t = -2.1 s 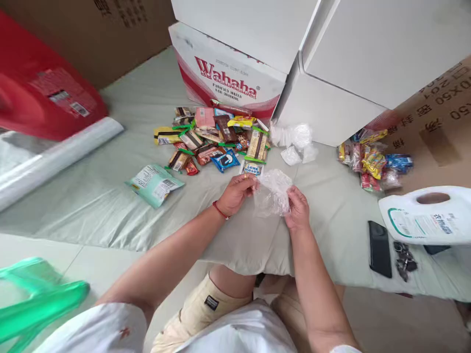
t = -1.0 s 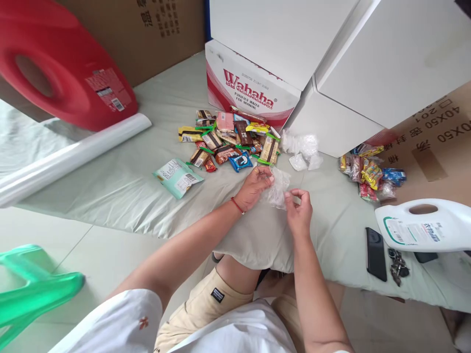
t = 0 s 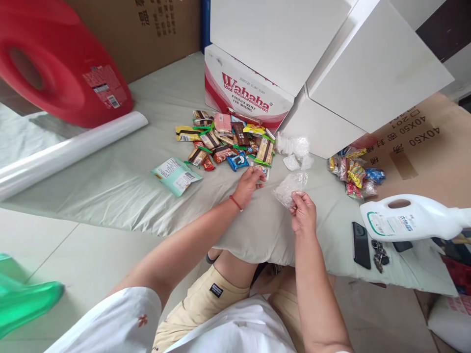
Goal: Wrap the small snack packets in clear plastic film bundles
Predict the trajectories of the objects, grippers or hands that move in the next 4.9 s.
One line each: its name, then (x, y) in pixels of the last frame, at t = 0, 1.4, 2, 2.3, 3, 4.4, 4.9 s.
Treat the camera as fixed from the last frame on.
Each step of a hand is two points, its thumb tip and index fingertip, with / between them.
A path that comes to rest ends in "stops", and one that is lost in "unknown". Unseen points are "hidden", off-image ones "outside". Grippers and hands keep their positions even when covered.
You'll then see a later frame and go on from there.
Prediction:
clear plastic film sheet: (290, 188) (283, 203) (284, 206) (278, 199) (289, 187) (291, 194) (296, 197)
left hand: (265, 170)/(262, 176) (269, 172)/(258, 182) (272, 176)/(269, 183) (269, 173)/(268, 176) (280, 190)/(273, 189) (268, 170)/(262, 177) (264, 175)/(257, 179)
right hand: (292, 192)/(295, 196) (321, 206)/(323, 209) (306, 194)/(303, 190) (287, 195)/(289, 196) (287, 190)/(288, 192) (310, 210)/(313, 212) (319, 217)/(322, 218)

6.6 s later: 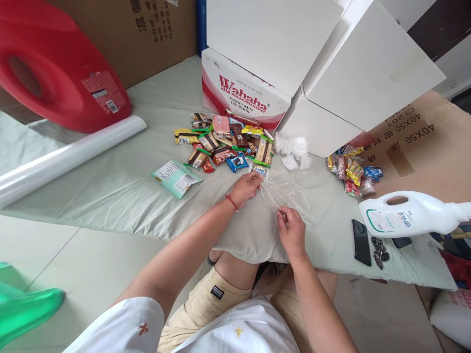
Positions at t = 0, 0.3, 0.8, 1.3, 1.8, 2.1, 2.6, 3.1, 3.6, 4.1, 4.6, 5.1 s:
clear plastic film sheet: (286, 199) (285, 200) (277, 207) (290, 216) (276, 212) (275, 213) (275, 214) (277, 217) (272, 219) (261, 222) (264, 222) (264, 207)
left hand: (265, 177)/(261, 181) (268, 187)/(264, 185) (239, 206)/(233, 186) (276, 203)/(277, 201) (259, 197)/(259, 186) (259, 198)/(259, 187) (259, 198)/(260, 187) (265, 208)/(265, 194) (255, 204)/(251, 188) (254, 204)/(252, 191) (249, 207)/(252, 194) (247, 209)/(250, 194)
right hand: (280, 212)/(277, 210) (269, 213)/(273, 205) (274, 242)/(275, 227) (241, 244)/(235, 237) (310, 228)/(309, 228) (298, 216)/(296, 218) (292, 224)/(294, 223) (290, 226)/(291, 212) (313, 254)/(318, 243) (267, 207)/(266, 195) (291, 204)/(287, 200) (237, 172)/(228, 160)

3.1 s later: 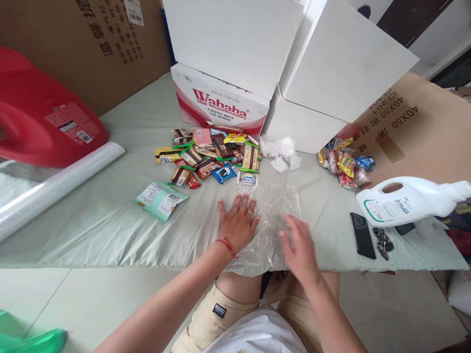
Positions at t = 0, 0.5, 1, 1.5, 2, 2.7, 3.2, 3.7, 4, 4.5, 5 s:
clear plastic film sheet: (269, 226) (265, 228) (254, 233) (258, 231) (255, 219) stops
blue snack packet: (224, 174) (224, 174) (224, 174) (224, 174) (219, 177) (253, 181) (248, 178) (247, 179) (279, 154) (266, 206) (250, 208)
white snack packet with blue lettering: (248, 178) (248, 178) (248, 178) (248, 178) (248, 178) (248, 178) (241, 180) (240, 181) (273, 156) (256, 205) (239, 208)
left hand: (258, 216)/(257, 201) (248, 213)/(243, 197) (246, 214)/(244, 200) (241, 217)/(244, 203) (240, 221)/(241, 203) (237, 218)/(241, 201) (238, 218)/(241, 201) (238, 219)/(241, 203) (238, 218)/(241, 203) (236, 217)/(235, 197) unknown
right hand: (284, 232)/(284, 217) (314, 257)/(319, 243) (261, 215)/(259, 202) (285, 207)/(282, 203) (225, 183)/(215, 172) (254, 184)/(247, 177) (252, 183)/(244, 172) (249, 185)/(243, 174) (270, 159)/(272, 152) (265, 211)/(261, 199) (247, 212)/(243, 195)

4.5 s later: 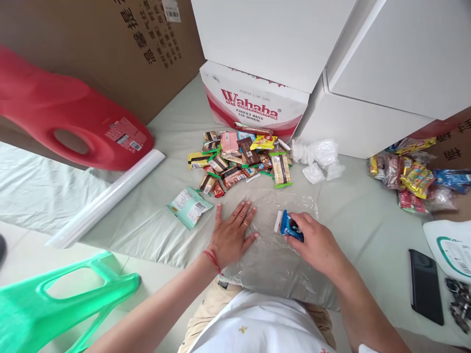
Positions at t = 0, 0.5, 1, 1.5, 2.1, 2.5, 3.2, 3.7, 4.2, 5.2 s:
clear plastic film sheet: (274, 245) (274, 245) (274, 245) (274, 245) (274, 245) (274, 245) (261, 246) (259, 260) (264, 268) (283, 255)
blue snack packet: (291, 227) (273, 224) (274, 225) (274, 225) (274, 225) (274, 225) (273, 231) (270, 226) (268, 230) (277, 229)
white snack packet with blue lettering: (280, 223) (262, 223) (261, 222) (261, 222) (261, 222) (261, 222) (262, 224) (262, 219) hidden hidden
orange-brown snack packet: hidden hidden hidden (280, 200) (275, 211) (276, 214) (272, 218) (274, 216) (271, 219) (275, 216)
right hand: (289, 233)/(286, 217) (269, 230)/(267, 208) (265, 166)/(261, 159) (289, 205)/(281, 199) (282, 224)/(273, 204) (279, 193)/(275, 179) (276, 227)/(267, 224) (274, 242)/(267, 236) (278, 243)/(268, 238) (327, 221)/(319, 217)

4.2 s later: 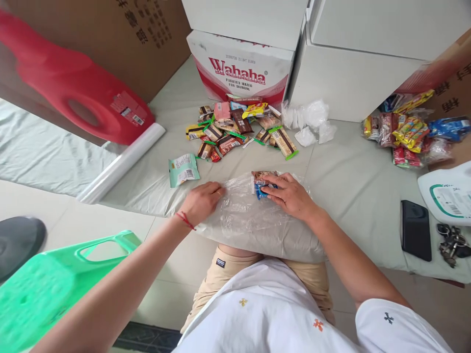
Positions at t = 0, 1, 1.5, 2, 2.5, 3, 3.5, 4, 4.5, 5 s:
clear plastic film sheet: (254, 208) (274, 203) (269, 205) (267, 202) (263, 196) (262, 196) (246, 187) (242, 187) (251, 184) (251, 185)
blue snack packet: (262, 189) (271, 189) (274, 186) (268, 187) (264, 189) (262, 187) stops
left hand: (220, 193)/(226, 193) (266, 195)/(272, 176) (268, 193)/(273, 181) (266, 191)/(273, 182) (248, 190)/(261, 177) (264, 216)/(272, 202) (224, 188)/(230, 204) (215, 181)/(213, 177) (249, 187)/(247, 174) (242, 183)/(237, 192)
right hand: (269, 194)/(260, 191) (315, 174)/(308, 173) (285, 208)/(278, 208) (274, 179)/(269, 178) (264, 178)/(264, 178) stops

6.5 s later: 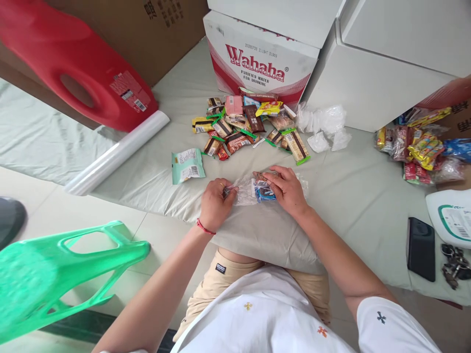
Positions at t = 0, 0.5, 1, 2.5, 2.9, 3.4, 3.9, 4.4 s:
clear plastic film sheet: (259, 189) (270, 188) (273, 191) (285, 193) (284, 191) (277, 197) (260, 186) (262, 197)
blue snack packet: (264, 192) (267, 198) (273, 197) (272, 206) (272, 206) (269, 206) hidden hidden
orange-brown snack packet: (263, 178) (267, 180) (272, 182) (269, 190) (270, 189) (267, 189) hidden hidden
left hand: (235, 188)/(231, 191) (271, 176)/(264, 181) (267, 187)/(274, 185) (267, 201)/(270, 187) (267, 202)/(270, 186) (268, 200)/(266, 187) (255, 196)/(257, 189) (259, 202)/(269, 193)
right hand: (269, 182)/(259, 177) (267, 184)/(257, 181) (275, 179)/(266, 175) (297, 178)/(297, 175) (305, 163)/(296, 166) (283, 182)/(284, 182) (256, 194)/(251, 187) (253, 212)/(250, 197)

